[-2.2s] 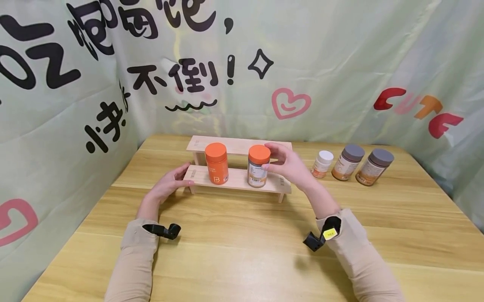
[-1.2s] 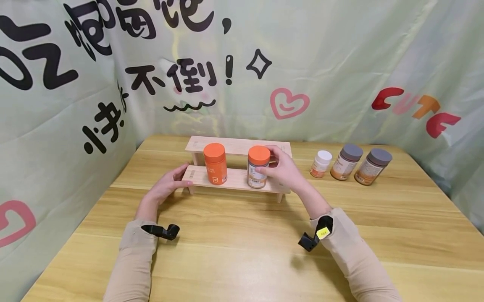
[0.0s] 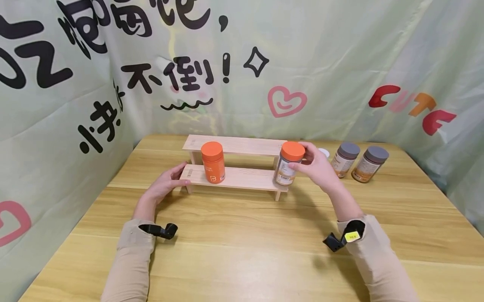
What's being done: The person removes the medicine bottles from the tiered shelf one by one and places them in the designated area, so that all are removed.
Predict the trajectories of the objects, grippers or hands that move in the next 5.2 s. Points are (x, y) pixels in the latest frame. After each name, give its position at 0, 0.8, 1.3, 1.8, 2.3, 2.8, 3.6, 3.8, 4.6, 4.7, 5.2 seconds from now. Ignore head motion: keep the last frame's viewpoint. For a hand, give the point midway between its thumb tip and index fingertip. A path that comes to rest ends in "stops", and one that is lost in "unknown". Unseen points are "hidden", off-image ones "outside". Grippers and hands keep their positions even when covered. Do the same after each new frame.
white-labeled bottle with orange lid: (289, 164) (320, 169) (329, 173) stops
right hand: (295, 154) (329, 159) (339, 164) (338, 167) (339, 167) (346, 161) (328, 137) (316, 132) (254, 133) (248, 134) (228, 143)

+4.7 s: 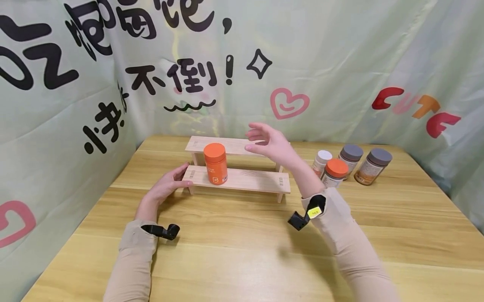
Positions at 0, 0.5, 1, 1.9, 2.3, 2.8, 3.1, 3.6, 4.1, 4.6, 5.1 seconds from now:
all-orange bottle: (216, 164) (216, 164) (216, 163) (220, 163) (233, 160) (258, 150) (276, 146) (314, 142) (341, 143) (363, 144) (376, 159)
right hand: (251, 135) (231, 144) (220, 151) (222, 152) (236, 148) (263, 137) (283, 133) (322, 129) (352, 129) (375, 131) (388, 144)

